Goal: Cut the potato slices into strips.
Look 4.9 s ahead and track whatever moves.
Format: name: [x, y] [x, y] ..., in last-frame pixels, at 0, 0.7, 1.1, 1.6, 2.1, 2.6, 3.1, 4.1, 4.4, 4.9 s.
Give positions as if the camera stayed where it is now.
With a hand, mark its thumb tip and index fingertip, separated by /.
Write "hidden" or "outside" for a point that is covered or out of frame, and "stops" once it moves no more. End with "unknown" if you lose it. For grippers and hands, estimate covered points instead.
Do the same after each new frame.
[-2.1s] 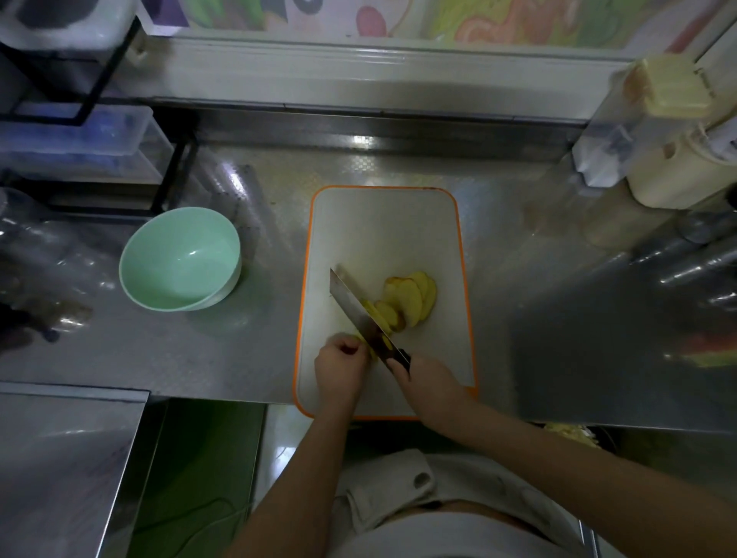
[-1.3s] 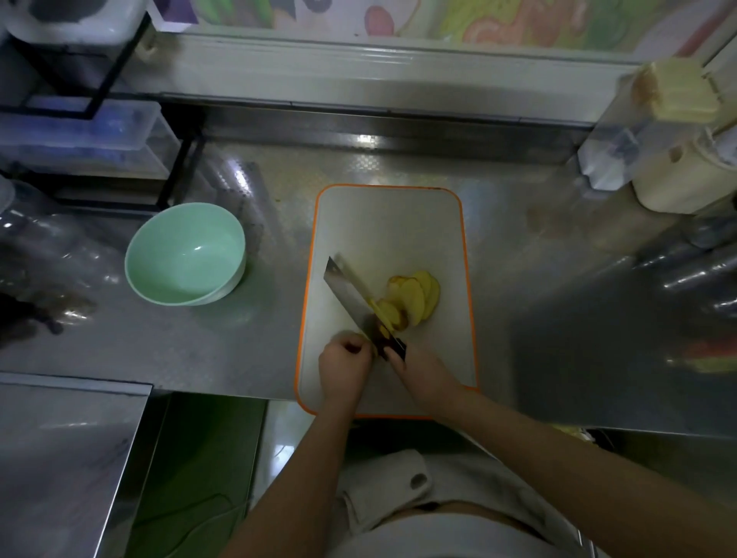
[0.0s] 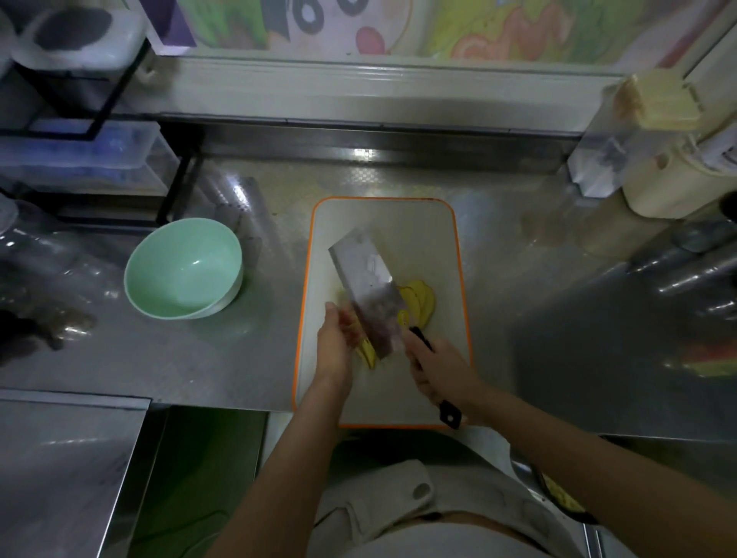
cleaver with black handle: [380, 301] [387, 304] [392, 297] [402, 298] [399, 300] [391, 316] [400, 301] [396, 303] stops
bunch of potato strips: [364, 345] [372, 357] [370, 337] [367, 334] [361, 320] [355, 320] [359, 309] [363, 329] stops
left hand: [332, 301]/[357, 311] [360, 287]/[389, 287] [379, 309]/[383, 304] [365, 311]/[345, 320] [380, 326]/[342, 314] [356, 334]/[337, 319] [371, 315]/[338, 305] [354, 346]/[339, 315] [351, 353]/[335, 310] [338, 356]/[336, 318]
right hand: [401, 329]/[417, 358] [405, 323]/[420, 353] [410, 310]/[428, 340] [420, 331]/[436, 352] [420, 334]/[429, 350] [412, 347]/[425, 368] [418, 336]/[428, 355] stops

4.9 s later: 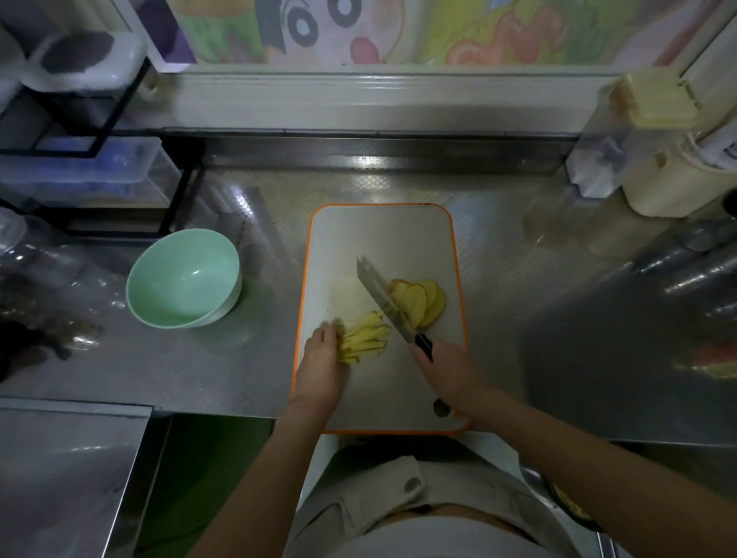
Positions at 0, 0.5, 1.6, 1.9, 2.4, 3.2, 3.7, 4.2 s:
cleaver with black handle: [391, 311] [393, 313] [380, 325] [388, 320] stops
left hand: [335, 362]/[333, 324] [345, 362]/[336, 330] [358, 355]/[340, 321] [338, 326]/[347, 309] [334, 322]/[336, 318] [335, 336]/[340, 334] [340, 329]/[334, 342] [365, 317]/[363, 308]
right hand: [410, 343]/[427, 365] [411, 346]/[429, 366] [399, 358]/[412, 377] [405, 354]/[416, 374] stops

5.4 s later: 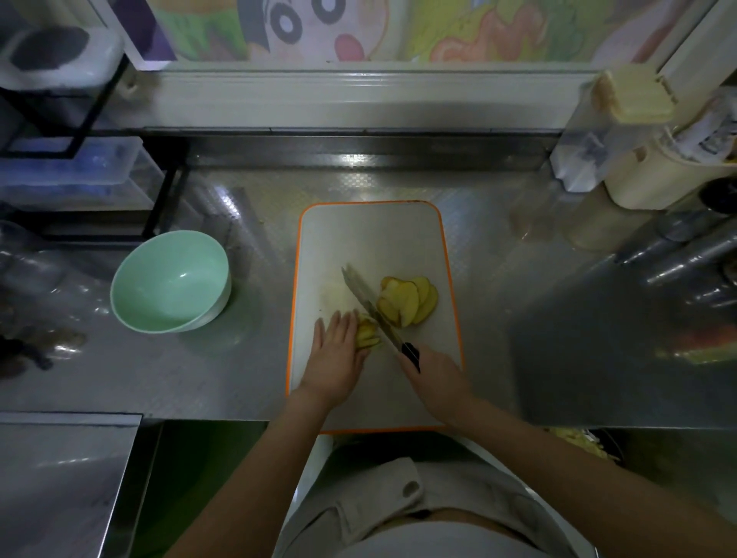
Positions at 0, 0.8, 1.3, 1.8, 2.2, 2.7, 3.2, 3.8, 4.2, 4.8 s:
cleaver with black handle: [379, 319] [378, 315] [377, 315] [383, 311] [382, 310] [391, 308] [379, 308] [371, 319] [378, 317] [375, 311]
left hand: [365, 342]/[353, 304] [361, 317]/[367, 311] [356, 323]/[348, 325] [374, 317]/[368, 307] [375, 310]/[371, 309] [377, 311]/[374, 306] [347, 318]/[349, 312] [355, 337]/[357, 316] [348, 330]/[358, 309] [354, 338]/[357, 314]

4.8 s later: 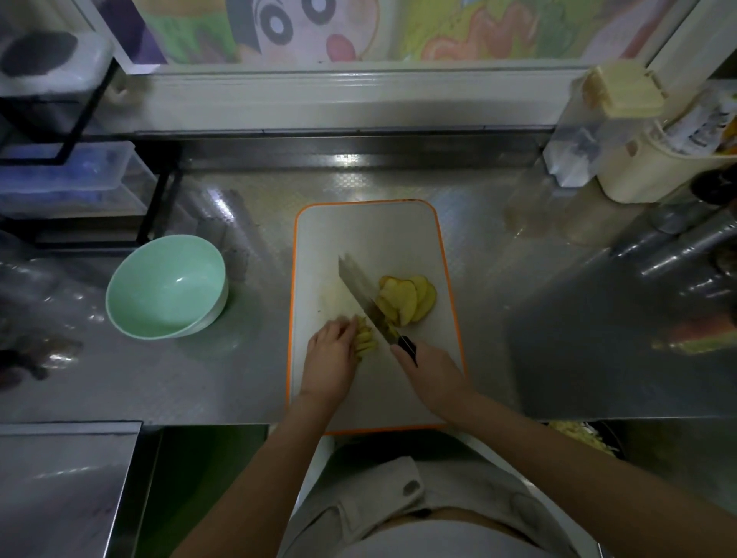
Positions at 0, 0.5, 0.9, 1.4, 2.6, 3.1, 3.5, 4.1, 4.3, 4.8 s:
cleaver with black handle: [374, 311] [372, 316] [374, 317] [365, 315] [366, 311] [364, 322] [362, 326] [370, 302] [370, 304] [368, 321]
left hand: [354, 339]/[355, 314] [351, 333]/[351, 322] [348, 332]/[353, 326] [349, 339]/[354, 334] [355, 340]/[357, 335] [355, 340]/[359, 335] [354, 343]/[359, 336] [357, 345]/[357, 339] [352, 339]/[344, 313] [348, 340]/[349, 328]
right hand: [394, 344]/[402, 363] [391, 348]/[403, 369] [393, 346]/[404, 364] [387, 346]/[395, 362] [387, 343]/[403, 368] [385, 354]/[400, 376] [383, 361]/[397, 368] [391, 336]/[401, 355] [394, 337]/[407, 357] [390, 353]/[405, 374]

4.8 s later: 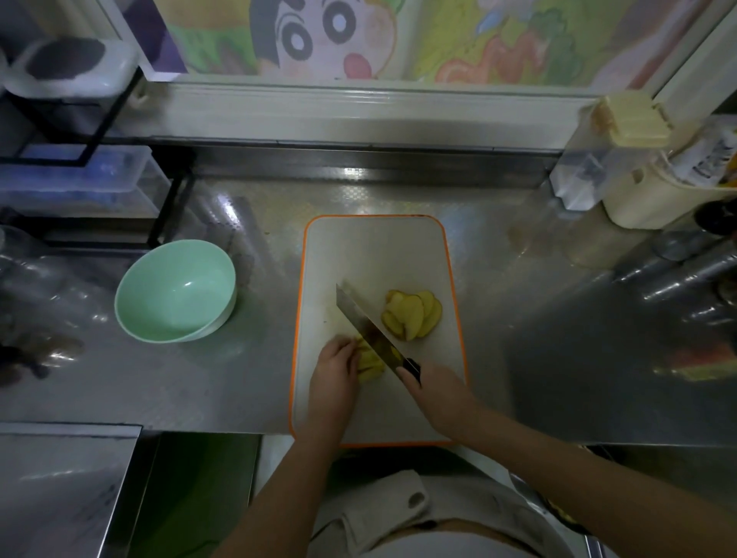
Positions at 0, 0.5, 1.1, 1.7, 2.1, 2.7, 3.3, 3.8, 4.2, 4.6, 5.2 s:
cleaver with black handle: [375, 335] [368, 337] [374, 315] [371, 335] [367, 336] [372, 332] [377, 320] [375, 331] [374, 331] [369, 332] [367, 330]
left hand: [353, 352]/[355, 340] [355, 353]/[357, 342] [351, 353]/[356, 342] [352, 354]/[355, 340] [352, 354]/[355, 344] [354, 355]/[358, 346] [360, 363]/[349, 330] [353, 355]/[347, 327] [360, 381]/[353, 347] [354, 374]/[351, 348] [355, 375]/[356, 352]
right hand: [396, 368]/[411, 390] [389, 371]/[400, 389] [395, 349]/[406, 367] [395, 368]/[409, 390] [389, 371]/[402, 391] [398, 363]/[411, 382] [400, 352]/[413, 373] [397, 364]/[406, 386] [395, 364]/[407, 386] [391, 364]/[403, 385] [392, 363]/[403, 381]

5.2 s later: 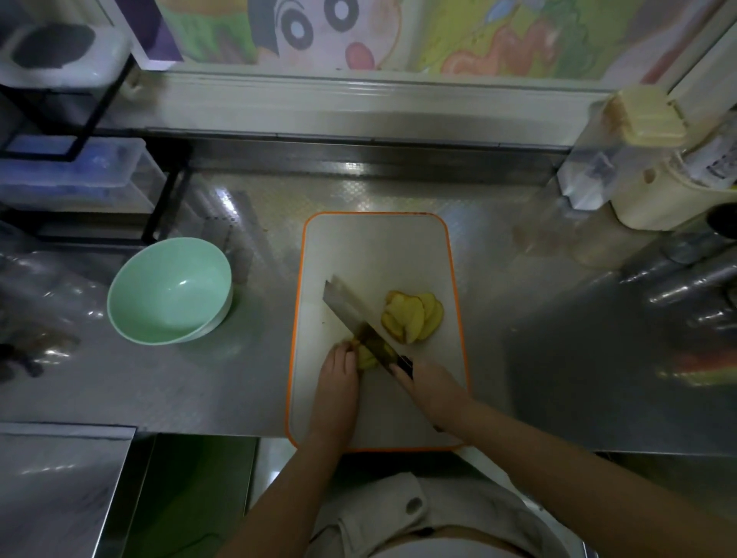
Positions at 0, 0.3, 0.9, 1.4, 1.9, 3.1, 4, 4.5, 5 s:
left hand: [354, 377]/[354, 354] [353, 370]/[353, 351] [349, 345]/[341, 324] [349, 349]/[346, 338] [350, 350]/[351, 344] [346, 352]/[346, 341] [344, 357]/[348, 350] [346, 353]/[344, 337] [341, 355]/[343, 343]

